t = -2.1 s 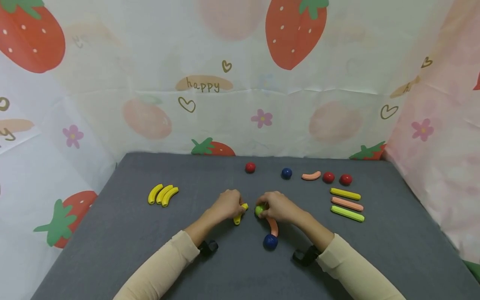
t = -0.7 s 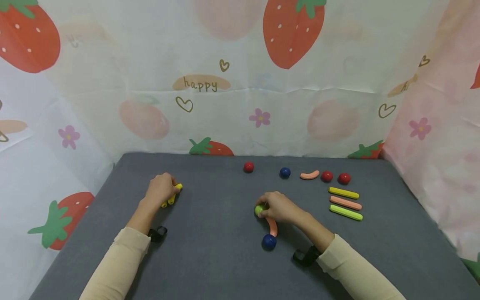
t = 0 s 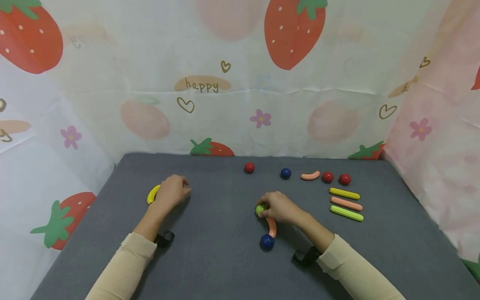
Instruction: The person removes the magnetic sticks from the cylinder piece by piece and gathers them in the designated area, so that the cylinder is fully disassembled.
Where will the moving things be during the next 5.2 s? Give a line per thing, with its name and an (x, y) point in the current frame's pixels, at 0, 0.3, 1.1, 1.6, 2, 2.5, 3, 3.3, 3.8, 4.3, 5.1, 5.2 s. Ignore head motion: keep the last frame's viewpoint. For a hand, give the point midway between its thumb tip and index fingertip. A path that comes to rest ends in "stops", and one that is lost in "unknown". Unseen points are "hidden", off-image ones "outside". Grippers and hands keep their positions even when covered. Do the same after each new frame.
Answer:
green magnetic ball: (260, 211) (262, 207) (270, 204) (268, 208) (268, 207) (262, 209) (260, 209) (257, 210) (251, 212) (250, 212) (249, 185) (249, 182)
pink curved magnetic stick: (272, 226) (270, 223) (264, 222) (256, 221) (257, 222) (262, 226) (262, 227) (264, 227) stops
dark blue magnetic ball: (267, 242) (260, 238) (249, 223) (241, 214) (242, 218) (247, 235) (247, 236) (254, 242) (266, 241) stops
left hand: (192, 186) (220, 198) (247, 216) (240, 210) (241, 212) (244, 223) (254, 202) (256, 205) (252, 207) (251, 206) (250, 181) (250, 179)
right hand: (254, 207) (256, 203) (262, 202) (260, 205) (260, 205) (259, 204) (258, 216) (257, 216) (255, 217) stops

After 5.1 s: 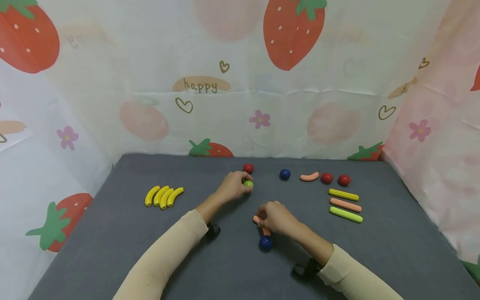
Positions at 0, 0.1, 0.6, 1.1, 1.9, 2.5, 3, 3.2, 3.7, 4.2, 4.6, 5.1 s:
green magnetic ball: (248, 186) (248, 183) (238, 177) (234, 172) stops
dark blue magnetic ball: (265, 243) (265, 243) (265, 243) (265, 243) (265, 243) (253, 237) (252, 236) (249, 235) (249, 222) (249, 223) (249, 222) (229, 193)
left hand: (249, 182) (248, 180) (239, 173) (235, 168) (233, 169) (231, 162) (239, 185) (244, 197) (248, 217) (249, 219) (249, 219) (230, 191)
right hand: (253, 216) (253, 216) (252, 216) (252, 216) (251, 215) (258, 219) (255, 224) (254, 225) (251, 223) (253, 226) stops

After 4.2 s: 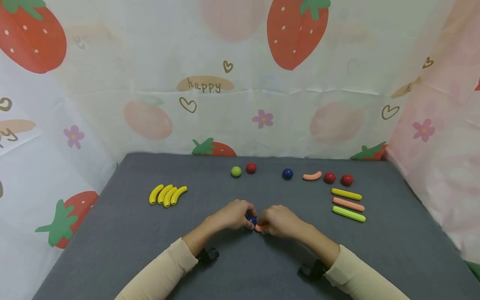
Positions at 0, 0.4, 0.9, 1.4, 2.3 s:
pink curved magnetic stick: (260, 228) (260, 228) (260, 228) (259, 227) (252, 234)
dark blue magnetic ball: (252, 222) (252, 221) (232, 192) (219, 174) (219, 171)
left hand: (252, 217) (252, 217) (233, 190) (221, 171) (221, 167)

